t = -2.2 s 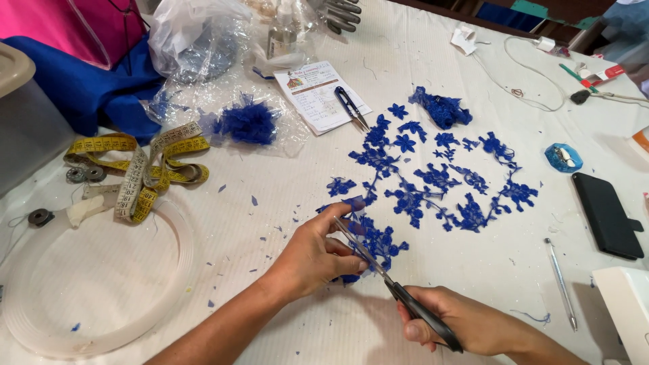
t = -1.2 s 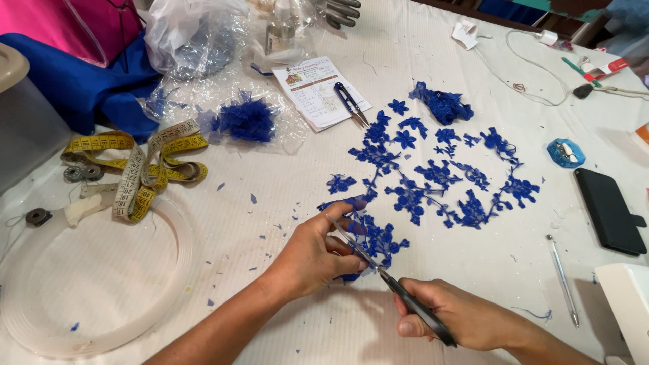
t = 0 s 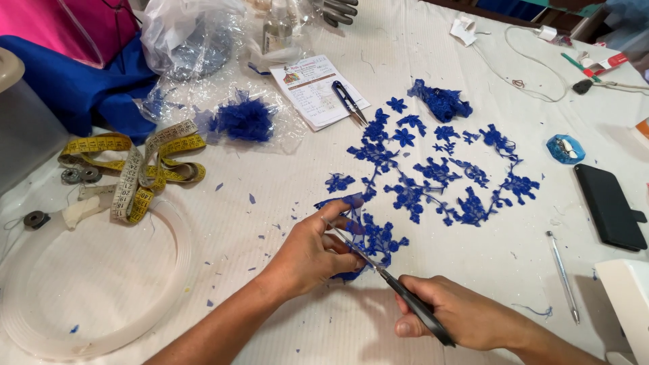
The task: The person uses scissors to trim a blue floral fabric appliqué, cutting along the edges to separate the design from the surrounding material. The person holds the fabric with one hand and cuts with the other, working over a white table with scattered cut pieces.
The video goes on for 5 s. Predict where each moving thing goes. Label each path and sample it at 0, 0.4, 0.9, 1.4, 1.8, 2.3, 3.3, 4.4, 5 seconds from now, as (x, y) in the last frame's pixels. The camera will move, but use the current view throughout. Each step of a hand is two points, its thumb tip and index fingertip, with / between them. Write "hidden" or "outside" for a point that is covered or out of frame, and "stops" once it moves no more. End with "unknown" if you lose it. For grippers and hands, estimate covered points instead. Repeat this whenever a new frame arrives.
large black-handled scissors: (388, 278) (388, 277) (391, 276) (391, 277) (388, 278) (387, 278) (436, 302) (443, 199) (394, 153)
left hand: (365, 263)/(364, 203) (362, 262)/(364, 202) (360, 265)/(364, 204) (359, 270)/(365, 208) (358, 270)/(365, 210) (357, 271)/(364, 211) (356, 257)/(356, 186) (350, 211)/(363, 191) (333, 192)/(328, 225)
right hand: (389, 323)/(407, 315) (392, 321)/(411, 316) (400, 321)/(416, 317) (403, 324)/(416, 319) (399, 325)/(414, 319) (399, 323)/(414, 319) (454, 350)/(454, 345) (402, 257)/(406, 233) (369, 218)/(381, 196)

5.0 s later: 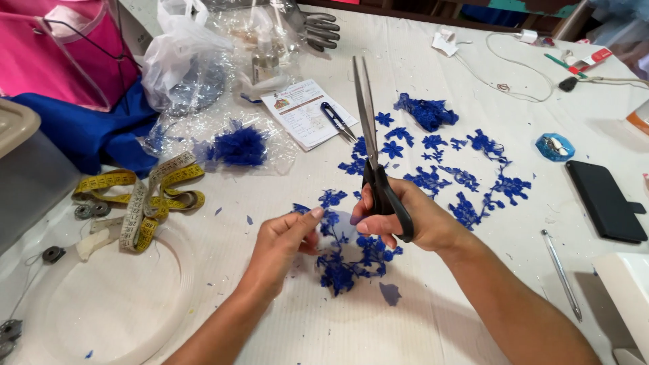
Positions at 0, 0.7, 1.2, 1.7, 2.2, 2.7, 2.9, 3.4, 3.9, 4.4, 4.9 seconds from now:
large black-handled scissors: (375, 167) (361, 194) (377, 181) (378, 171) (396, 281) (377, 280) (372, 277) (370, 274) (370, 274) (371, 274) (377, 277)
blue floral lace appliqué with mesh backing: (347, 251) (338, 265) (342, 262) (342, 258) (331, 251) (346, 251) (349, 251) (349, 250) (348, 250) (350, 251) (342, 252)
left hand: (322, 208)/(320, 239) (341, 229)/(373, 233) (347, 276)/(335, 268) (344, 249)/(338, 248) (317, 216)/(320, 216) (331, 228)/(332, 231) (339, 237)/(340, 234) (343, 240)/(345, 238) (343, 239)/(341, 240) (342, 238)/(344, 239) (334, 262)/(319, 251)
right hand: (357, 230)/(367, 208) (349, 265)/(355, 241) (363, 241)/(370, 219) (353, 228)/(367, 211) (412, 298)/(393, 315) (385, 311)/(384, 322) (377, 314)/(381, 320) (373, 310)/(382, 318) (375, 309)/(381, 317) (376, 307)/(381, 315) (384, 312)/(386, 323)

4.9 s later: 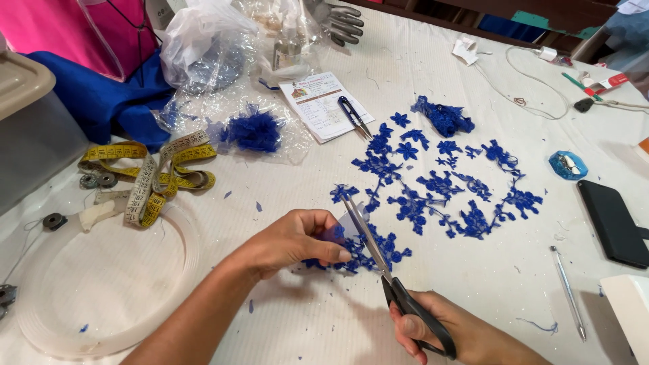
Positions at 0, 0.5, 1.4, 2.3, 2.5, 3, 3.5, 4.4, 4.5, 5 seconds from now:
left hand: (347, 257)/(332, 245) (322, 221)/(294, 240) (369, 264)/(362, 245) (356, 234)/(347, 214) (359, 239)/(346, 227) (362, 245)/(345, 232) (360, 244)/(343, 232) (359, 244)/(350, 224) (362, 247)/(349, 225) (354, 241)/(347, 209)
right hand: (395, 313)/(393, 325) (403, 307)/(396, 334) (407, 303)/(392, 330) (415, 315)/(398, 327) (398, 315)/(400, 324) (391, 326)/(400, 320) (389, 321)/(401, 321) (392, 315)/(403, 321) (393, 314)/(404, 320) (401, 310)/(404, 318)

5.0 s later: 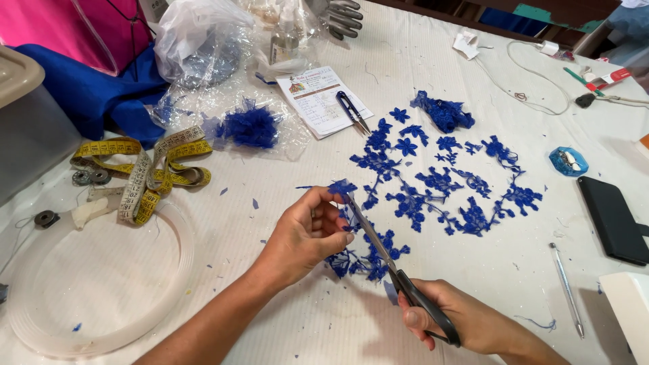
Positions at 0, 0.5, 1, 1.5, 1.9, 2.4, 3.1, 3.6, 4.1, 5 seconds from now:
large black-handled scissors: (393, 271) (394, 283) (391, 288) (390, 295) (390, 297) (389, 297) (393, 296) (426, 209) (406, 191) (328, 191)
blue floral lace appliqué with mesh backing: (360, 243) (356, 247) (358, 248) (355, 254) (354, 256) (355, 256) (355, 254) (359, 258) (357, 253) (353, 267)
left hand: (352, 238)/(345, 206) (342, 247)/(348, 210) (339, 257)/(356, 221) (332, 271)/(352, 238) (328, 275)/(347, 246) (327, 275)/(346, 249) (326, 269)/(343, 246) (346, 266)/(358, 236) (350, 258)/(356, 223) (347, 263)/(348, 238)
right hand: (400, 308)/(402, 316) (406, 321)/(414, 324) (405, 331)/(416, 329) (403, 340)/(419, 333) (401, 348)/(422, 334) (400, 346)/(420, 335) (409, 348)/(426, 333) (391, 271)/(404, 244) (363, 238)/(378, 224) (353, 252)/(346, 231)

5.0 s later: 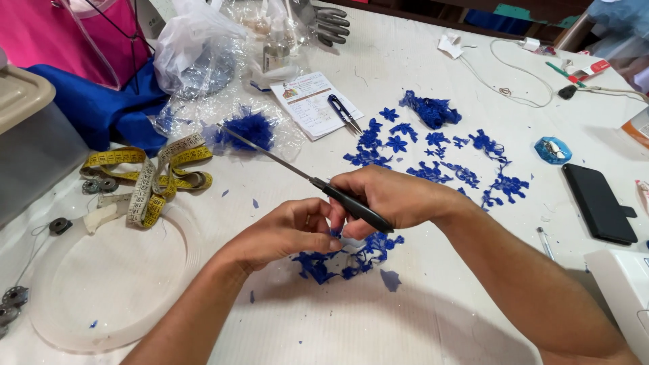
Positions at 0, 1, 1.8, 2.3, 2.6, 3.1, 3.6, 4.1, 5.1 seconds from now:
large black-handled scissors: (319, 184) (406, 262) (402, 258) (411, 259) (403, 255) (396, 255) (391, 252) (390, 251) (391, 260)
blue floral lace appliqué with mesh backing: (346, 253) (350, 236) (349, 239) stops
left hand: (340, 250)/(341, 228) (331, 208)/(326, 209) (333, 218)/(327, 219) (335, 221)/(333, 224) (343, 225)/(336, 226) (347, 231)/(341, 232) (348, 236)/(345, 234) (346, 235)/(345, 231) (342, 227)/(341, 234)
right hand: (345, 238)/(337, 220) (400, 304)/(432, 290) (401, 298)/(434, 283) (414, 299)/(444, 282) (406, 294)/(435, 278) (397, 291)/(430, 276) (388, 292)/(418, 275) (387, 290)/(418, 274) (394, 304)/(407, 294)

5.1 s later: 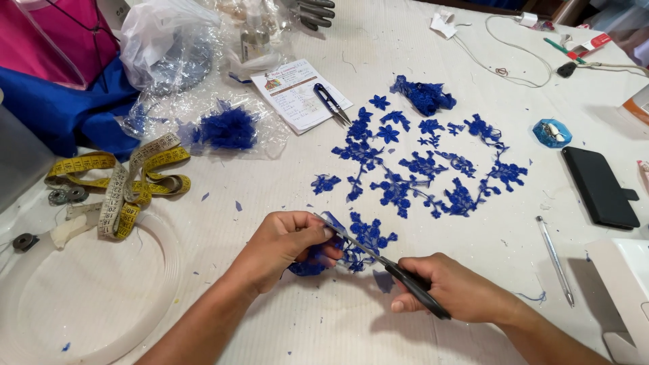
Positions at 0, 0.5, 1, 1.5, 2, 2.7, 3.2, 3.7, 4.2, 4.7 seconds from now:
left hand: (331, 230)/(329, 239) (335, 234)/(337, 241) (338, 233)/(338, 238) (343, 234)/(344, 236) (347, 234)/(347, 237) (348, 236)/(350, 237) (341, 231)/(341, 235) (325, 254)/(326, 225) (340, 241)/(306, 281) (284, 218)/(275, 205)
right hand: (389, 309)/(402, 296) (390, 315)/(405, 302) (389, 314)/(402, 302) (380, 308)/(396, 302) (381, 311)/(391, 304) stops

